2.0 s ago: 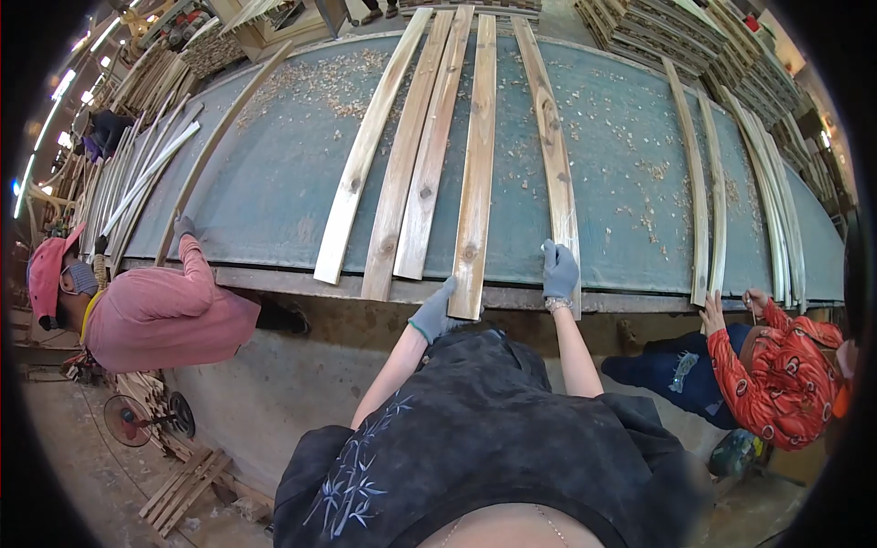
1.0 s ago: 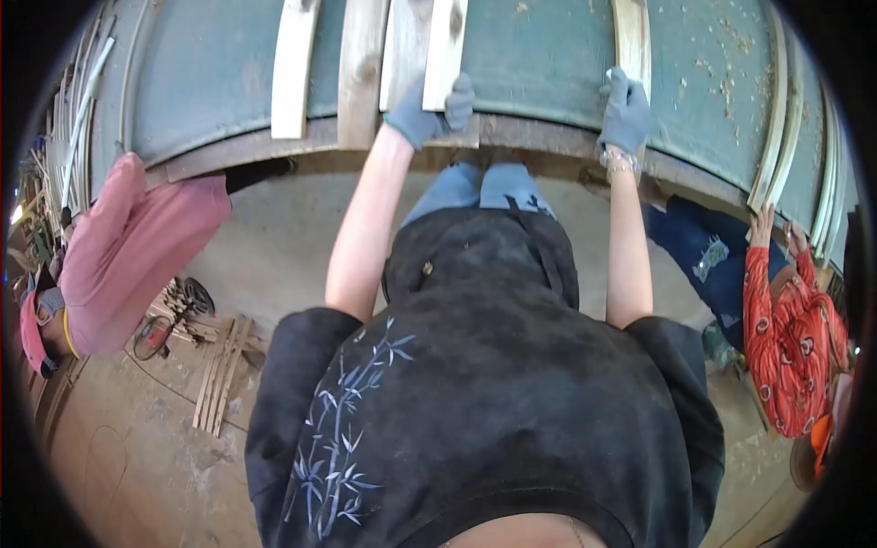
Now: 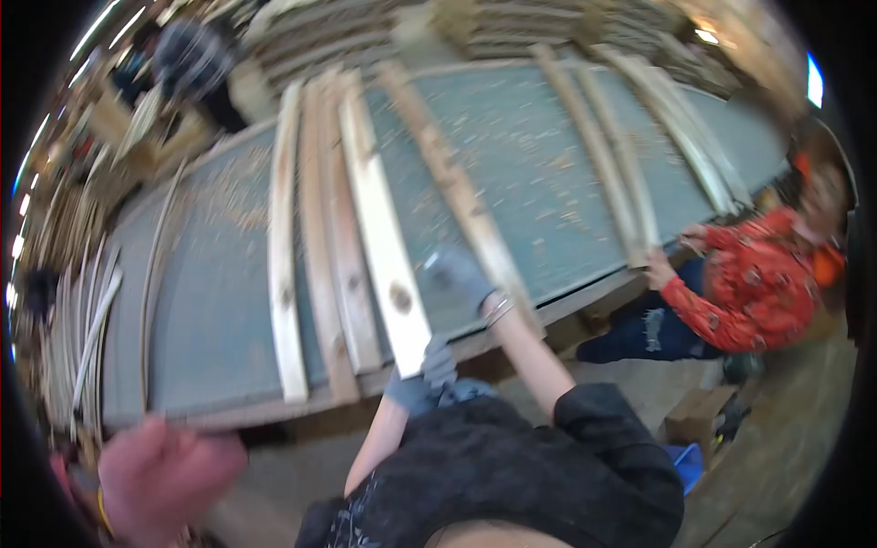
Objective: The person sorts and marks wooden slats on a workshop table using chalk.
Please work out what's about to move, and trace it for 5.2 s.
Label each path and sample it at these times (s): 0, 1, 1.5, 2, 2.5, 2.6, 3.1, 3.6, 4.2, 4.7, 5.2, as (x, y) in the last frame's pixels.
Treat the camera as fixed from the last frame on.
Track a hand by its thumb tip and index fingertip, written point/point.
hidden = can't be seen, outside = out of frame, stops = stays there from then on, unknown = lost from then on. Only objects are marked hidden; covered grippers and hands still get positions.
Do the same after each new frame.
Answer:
pale wooden slat with dark knot: (380, 219) (435, 198) stops
reddish wooden slat with knot: (344, 233) (344, 233) (344, 233) (344, 233) (338, 203) (333, 203) (365, 249) (365, 282) (358, 273) (403, 226) (403, 217)
brown wooden slat: (317, 240) (317, 240) (317, 240) (317, 240) (317, 240) (317, 240) (317, 240) (317, 240) (317, 240) (308, 261) (311, 271)
white chalk piece: (432, 260) hidden hidden hidden hidden hidden (460, 296) (411, 289) (408, 268) (435, 265) (433, 294)
left hand: (430, 338)/(426, 356) (379, 331)/(366, 308) (379, 329)/(366, 308) (378, 328)/(366, 308) (361, 325)/(341, 311) (363, 328)/(349, 317) (382, 343)/(407, 334) (414, 361)/(411, 373) (418, 368)/(414, 381) (375, 371)/(336, 361) (343, 378)/(365, 370)
right hand: (430, 268)/(428, 273) (478, 284)/(473, 296) (478, 286)/(475, 296) (476, 285)/(475, 293) (471, 274)/(472, 286) (469, 276)/(470, 288) (459, 277)/(462, 292) (410, 288)/(412, 286) (396, 267)/(406, 265) (435, 257)/(422, 273) (433, 283)/(438, 291)

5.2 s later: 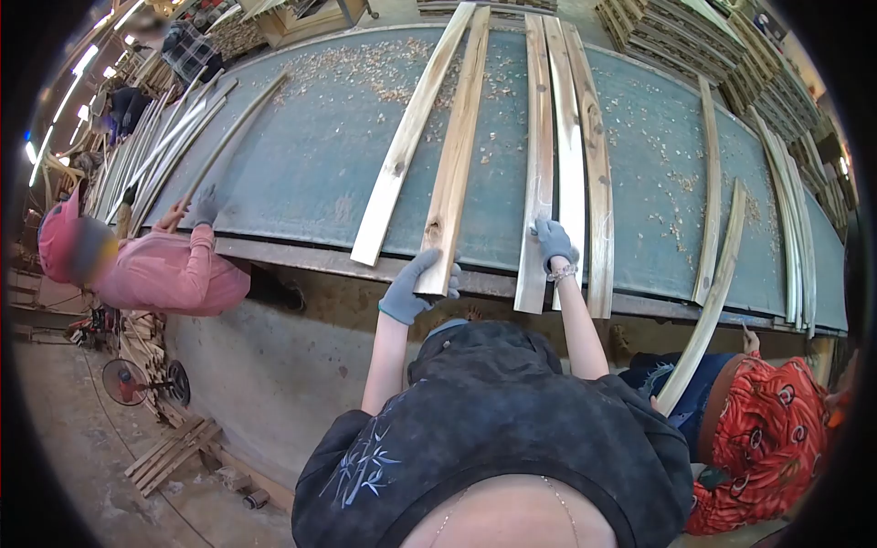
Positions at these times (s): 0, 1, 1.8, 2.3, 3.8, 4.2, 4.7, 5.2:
brown wooden slat: (458, 144) (462, 175) (471, 184) hidden (464, 146) stops
white chalk piece: (534, 229) (502, 239) (456, 215) hidden hidden (449, 203) hidden hidden
left hand: (432, 251)/(454, 256) (442, 274)/(449, 278) (444, 259)/(446, 267) unknown
right hand: (541, 218)/(539, 230) (509, 228)/(503, 241) (454, 216)/(459, 217) unknown

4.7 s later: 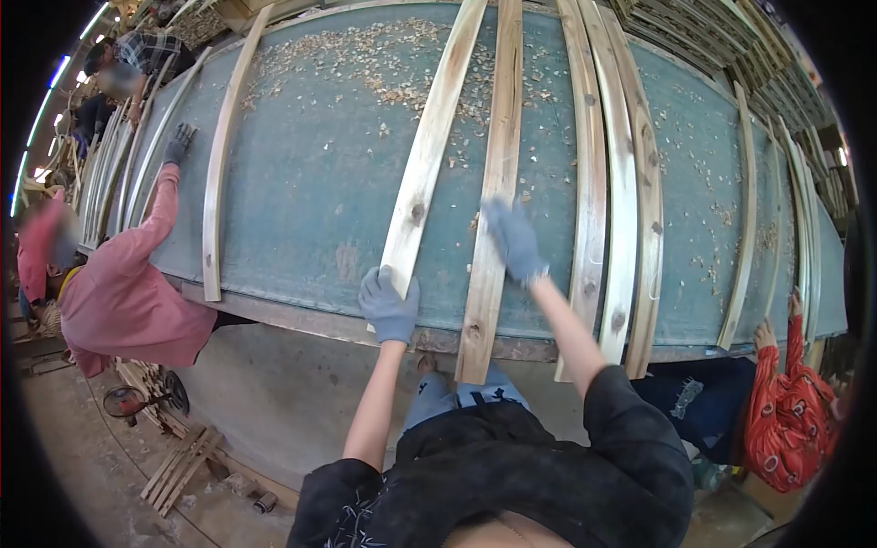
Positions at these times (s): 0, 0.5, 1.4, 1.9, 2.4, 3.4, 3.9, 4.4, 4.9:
brown wooden slat: (500, 185) (500, 185) (492, 179) (425, 178) stops
whitish wooden slat with small knot: (429, 148) (423, 158) (423, 121) (370, 185) (359, 215) (307, 187) (303, 197) (420, 129) (430, 162)
white chalk piece: hidden hidden hidden (454, 283) (440, 288) (383, 230) (387, 159) hidden hidden
left hand: (413, 282)/(387, 269) (409, 281)/(385, 268) (394, 287)/(369, 267) (327, 280)/(365, 286) (316, 281)/(346, 283) (308, 304)/(302, 316) (311, 309)/(309, 325) (290, 286)/(300, 284) (80, 286)/(85, 303)
right hand: (495, 219)/(491, 203) (505, 132)/(514, 136) (437, 304)/(444, 306) (440, 290)/(442, 290) (443, 283)/(445, 282) (387, 230)/(388, 231) (391, 153)/(391, 159) (439, 201)/(435, 199) (456, 243)/(454, 253)

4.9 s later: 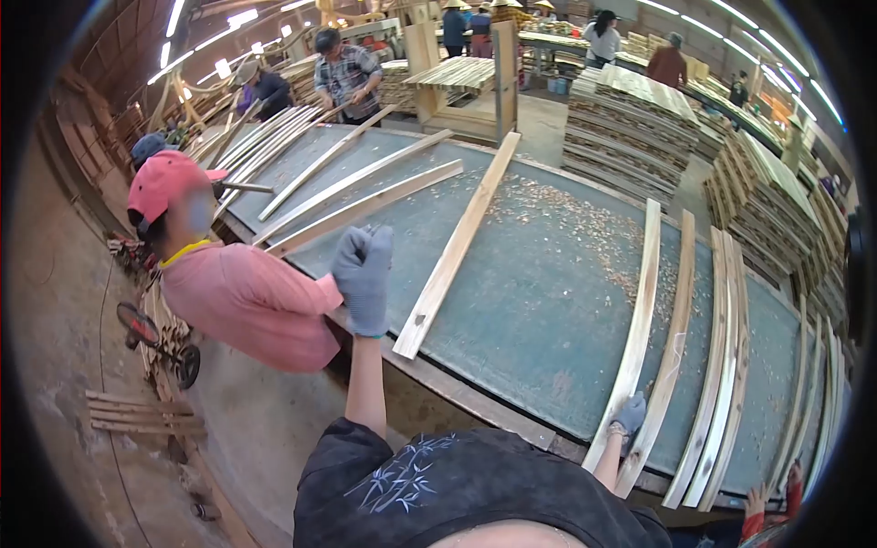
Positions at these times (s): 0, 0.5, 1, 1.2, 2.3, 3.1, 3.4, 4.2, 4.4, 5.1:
light tan wooden slat: (459, 240) (459, 240) (459, 240) (459, 240) (468, 228) (466, 257) (461, 262) (462, 251) stops
white chalk piece: hidden hidden hidden hidden hidden hidden hidden (493, 292) (465, 277) (461, 265)
left hand: (391, 241)/(382, 261) (376, 235)/(372, 230) (426, 316)/(435, 253) (481, 261)/(477, 192) (436, 323)/(419, 297) (431, 354)/(447, 347) (425, 331)/(438, 339) (419, 330)/(465, 327) (433, 342)/(454, 334) (411, 342)/(433, 364)
right hand: (643, 394)/(632, 402) (636, 394)/(627, 403) (636, 394)/(628, 404) (635, 394)/(628, 403) (615, 401)/(615, 408) (585, 400)/(580, 410) (590, 399)/(584, 410) (497, 287)/(495, 290) (469, 266)/(467, 273) (468, 259)/(452, 268)

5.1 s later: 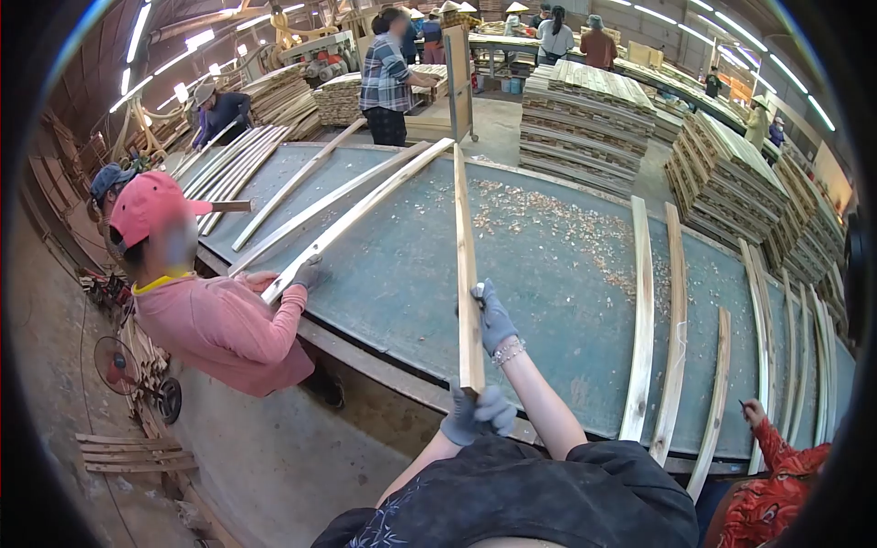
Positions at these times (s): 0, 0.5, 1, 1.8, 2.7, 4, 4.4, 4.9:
light tan wooden slat: (467, 271) (460, 297) (467, 310) (512, 346) (563, 347) (557, 331) (564, 332) (539, 315)
white chalk piece: (478, 289) (496, 290) (501, 296) (529, 320) (575, 384) (563, 352) (574, 367) (536, 356)
left hand: (450, 383)/(480, 402) (435, 365)/(491, 382) (436, 371)/(496, 392) (469, 393)/(531, 427) (539, 399)/(573, 441) (538, 428)/(547, 452) (550, 447)/(546, 464) (491, 423)/(485, 430)
right hand: (485, 282)/(469, 293) (496, 283)/(492, 295) (498, 293)/(507, 298) (538, 311)/(525, 318) (591, 368)/(577, 374) (564, 348)/(571, 352) (581, 362)/(567, 367) (543, 351)/(529, 355)

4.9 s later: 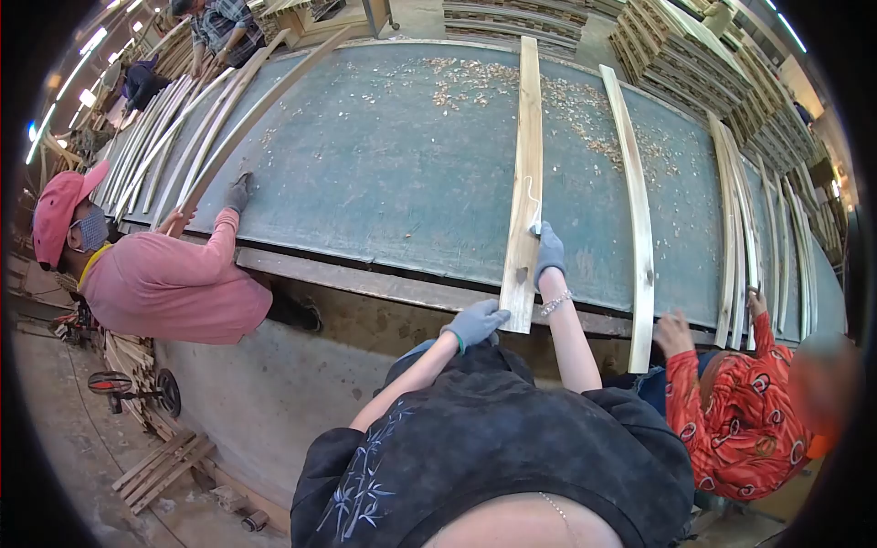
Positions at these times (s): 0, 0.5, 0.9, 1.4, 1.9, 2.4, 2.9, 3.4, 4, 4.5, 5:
light tan wooden slat: (528, 185) (521, 182) (521, 175) (521, 155) stops
white chalk piece: (536, 229) (519, 245) (514, 248) (459, 262) (458, 260) (458, 258) (459, 256) (459, 255) (461, 253) (463, 253) hidden
left hand: (508, 311)/(502, 320) (507, 332)/(486, 317) (500, 348)/(494, 301) (492, 348)/(488, 323) (488, 345)/(490, 314) (436, 283)/(428, 274) (414, 262)/(407, 261) (415, 260)/(406, 260) unknown
right hand: (543, 223)/(529, 229) (529, 238)/(522, 247) (526, 242)/(522, 249) (459, 257)/(467, 262) (458, 253)/(468, 261) (462, 250)/(469, 260) (464, 247)/(469, 259) (465, 245)/(470, 258) (468, 242)/(470, 255) stops

